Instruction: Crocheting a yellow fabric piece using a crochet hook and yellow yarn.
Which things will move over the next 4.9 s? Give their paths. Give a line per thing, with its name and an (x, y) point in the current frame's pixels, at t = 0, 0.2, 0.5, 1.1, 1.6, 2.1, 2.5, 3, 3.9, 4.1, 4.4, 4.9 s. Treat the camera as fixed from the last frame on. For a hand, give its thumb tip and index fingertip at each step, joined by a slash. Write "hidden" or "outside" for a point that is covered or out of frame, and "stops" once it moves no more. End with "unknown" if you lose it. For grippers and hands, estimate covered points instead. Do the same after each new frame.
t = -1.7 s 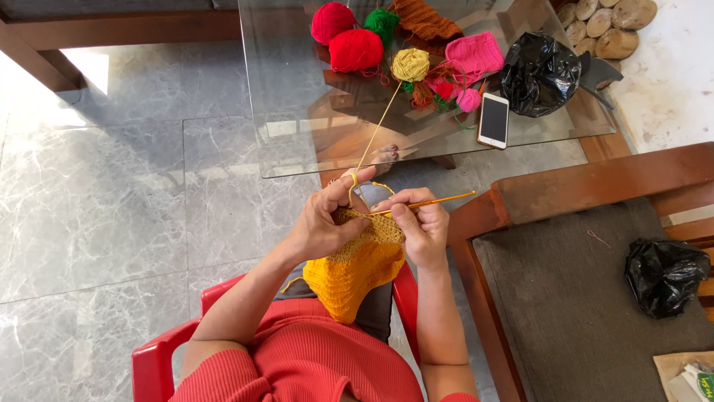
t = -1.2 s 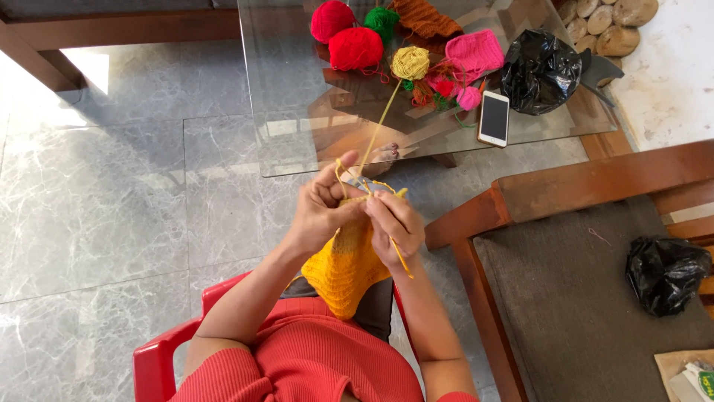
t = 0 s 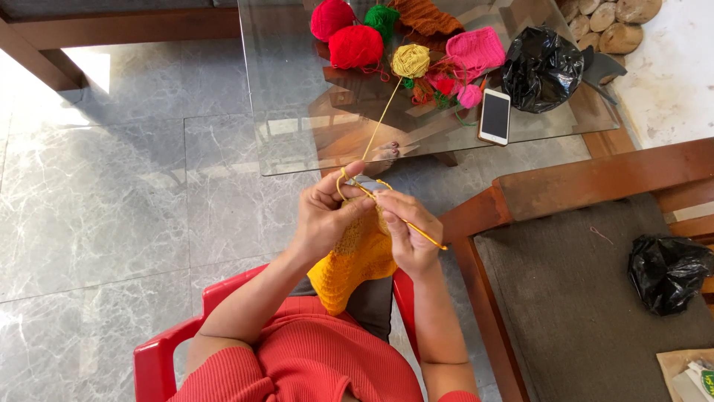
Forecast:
orange-gold crochet hook: (399, 217) (384, 222) (401, 217) (432, 226) (391, 224) (405, 228) (423, 240) (421, 241) (423, 254) (433, 249) (430, 248) (435, 226)
yellow crocheted fabric piece: (354, 255) (352, 260) (350, 256) (350, 258) (350, 260) (348, 256) (345, 258) (342, 266) stops
left hand: (371, 205)/(359, 163) (372, 207)/(357, 159) (373, 214)/(355, 153) (370, 225)/(376, 187) (375, 212)/(367, 165) (370, 214)/(363, 166) (356, 221)/(369, 191) (359, 240)/(383, 203) (353, 238)/(377, 205) (365, 236)/(381, 201) (373, 235)/(381, 196) (372, 234)/(381, 205)
right hand: (385, 210)/(377, 198) (374, 213)/(369, 201) (389, 211)/(378, 200) (433, 224)/(410, 227) (377, 212)/(376, 203) (391, 222)/(386, 208) (416, 235)/(401, 228) (420, 244)/(405, 238) (417, 258)/(405, 247) (421, 247)/(409, 241) (417, 243)/(407, 238) (429, 220)/(421, 226)

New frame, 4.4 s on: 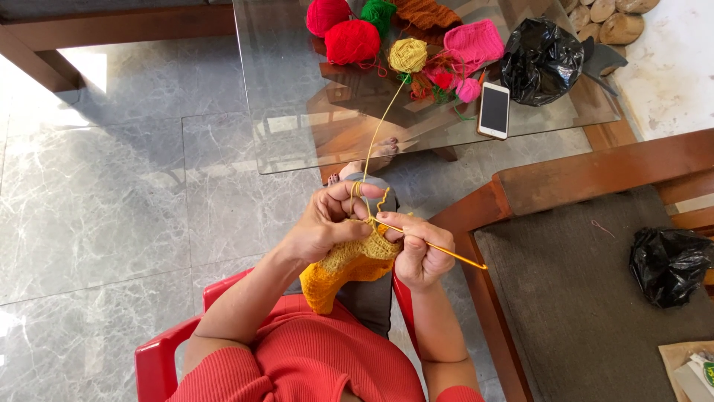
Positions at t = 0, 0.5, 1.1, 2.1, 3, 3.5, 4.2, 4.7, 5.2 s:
orange-gold crochet hook: (428, 243) (433, 221) (391, 228) (425, 220) (399, 216) (385, 236) (423, 200) (382, 222) (417, 222)
left hand: (371, 232)/(379, 191) (370, 230)/(379, 201) (379, 212)/(372, 162) (381, 235)/(346, 142) (359, 224)/(361, 155) (377, 227)/(355, 145) (371, 224)/(362, 151) (376, 207)/(346, 145) (363, 215)/(350, 149)
right hand: (415, 239)/(405, 234) (427, 215)/(419, 221) (375, 212)/(377, 206) (425, 217)/(412, 210) (398, 209)/(389, 208) (371, 236)/(374, 223) (427, 197)/(416, 199) (368, 213)/(369, 203) (410, 215)/(401, 211)

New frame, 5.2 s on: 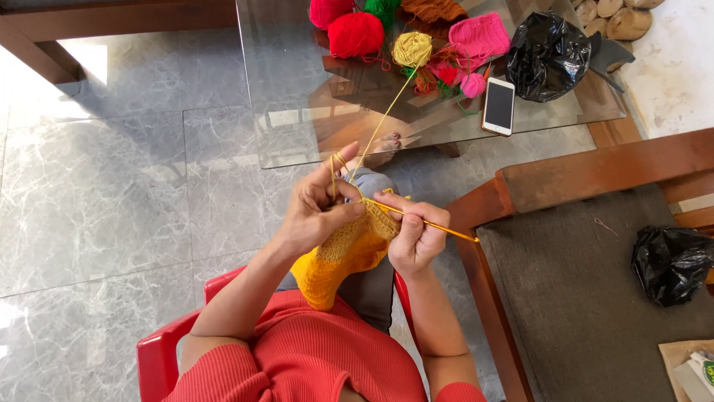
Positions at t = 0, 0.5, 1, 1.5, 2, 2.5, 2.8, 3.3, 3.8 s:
orange-gold crochet hook: (421, 220) (431, 216) (392, 220) (400, 218) (420, 233) (417, 228) (417, 206) (422, 199) (427, 202)
yellow crocheted fabric piece: (341, 249) (346, 255) (343, 253) (342, 249) (337, 258) (337, 264) (340, 257) (346, 248) (343, 259)
left hand: (366, 212)/(353, 145) (362, 227)/(374, 169) (375, 208)/(354, 150) (374, 215)/(363, 152) (349, 234)/(374, 186) (349, 251)/(383, 203) (368, 232)/(378, 179) (376, 217)/(373, 165) (368, 233)/(377, 174)
right hand: (413, 214)/(404, 208) (438, 212)/(422, 217) (376, 209)/(377, 200) (385, 212)/(384, 202) (420, 234)/(404, 227) (427, 231)/(413, 225) (419, 205)/(410, 207) (427, 194)/(414, 196) (435, 198)/(422, 200)

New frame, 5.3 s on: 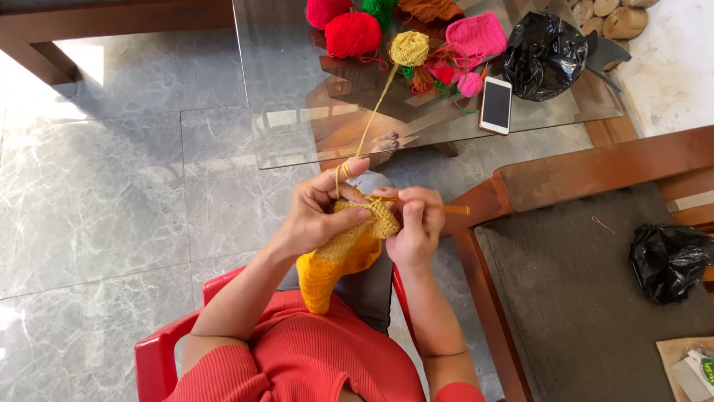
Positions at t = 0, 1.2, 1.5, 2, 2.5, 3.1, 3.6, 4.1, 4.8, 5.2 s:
orange-gold crochet hook: (415, 204) (398, 214) (379, 224) (416, 237) (405, 206) (417, 205) (388, 226) (421, 232) (423, 219) (380, 220)
left hand: (372, 221)/(366, 161) (353, 215)/(369, 181) (372, 208)/(366, 159) (363, 212)/(365, 185) (376, 222)/(373, 177) (373, 242)/(337, 132) (374, 213)/(333, 134) (374, 223)/(343, 135) (365, 229)/(366, 161) (372, 212)/(335, 143)
right hand: (417, 201)/(403, 197) (393, 209)/(386, 208) (367, 217)/(368, 206) (412, 227)/(400, 224) (402, 202)/(391, 200) (419, 202)/(407, 205) (377, 220)/(371, 218) (420, 227)/(411, 221) (434, 218)/(422, 218) (371, 217)/(370, 210)

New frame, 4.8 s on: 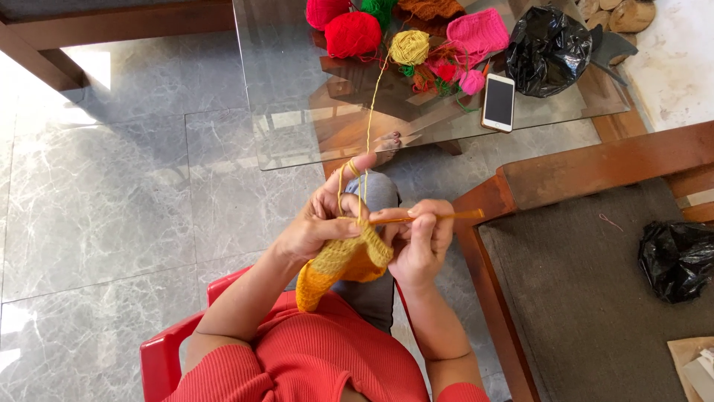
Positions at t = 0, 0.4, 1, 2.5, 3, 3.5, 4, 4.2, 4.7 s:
orange-gold crochet hook: (422, 219) (377, 220) (411, 230) (383, 226) (422, 201) (419, 205) (378, 226) (395, 228) (422, 217)
left hand: (363, 229)/(364, 161) (370, 212)/(332, 144) (363, 214)/(347, 140) (376, 215)/(351, 147) (370, 228)/(371, 168) (364, 222)/(369, 171) (368, 211)/(355, 147) (364, 218)/(361, 158) (358, 224)/(368, 182)
right hand: (432, 217)/(421, 217) (369, 217)/(368, 210) (403, 232)/(397, 215) (373, 223)/(376, 211) (436, 196)/(421, 199) (428, 200)/(415, 205) (365, 227)/(369, 213) (387, 235)/(383, 216) (434, 211)/(421, 215)

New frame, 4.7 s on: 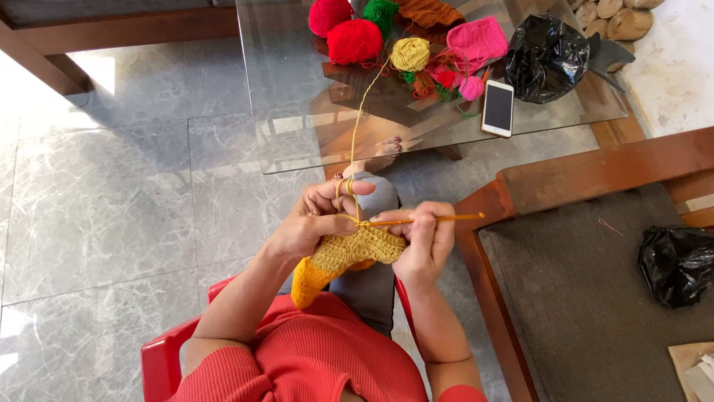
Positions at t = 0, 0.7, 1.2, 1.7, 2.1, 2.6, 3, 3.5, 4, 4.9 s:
orange-gold crochet hook: (422, 220) (386, 224) (420, 225) (423, 210) (381, 221) (407, 225) (422, 238) (411, 243) (429, 224) (409, 223)
left hand: (359, 227)/(369, 185) (378, 207)/(347, 143) (365, 221)/(357, 157) (364, 226)/(366, 174) (374, 213)/(358, 159) (360, 213)/(354, 159) (354, 235)/(369, 186) (361, 215)/(360, 167) (353, 234)/(370, 199) (376, 217)/(364, 163)
right hand: (434, 214)/(421, 218) (375, 217)/(376, 208) (418, 218)/(404, 216) (439, 207)/(426, 209) (370, 219)/(373, 210) (401, 223)/(396, 212) (428, 240)/(415, 232) (407, 248)/(406, 237) (443, 222)/(430, 221) (408, 214)/(388, 198)

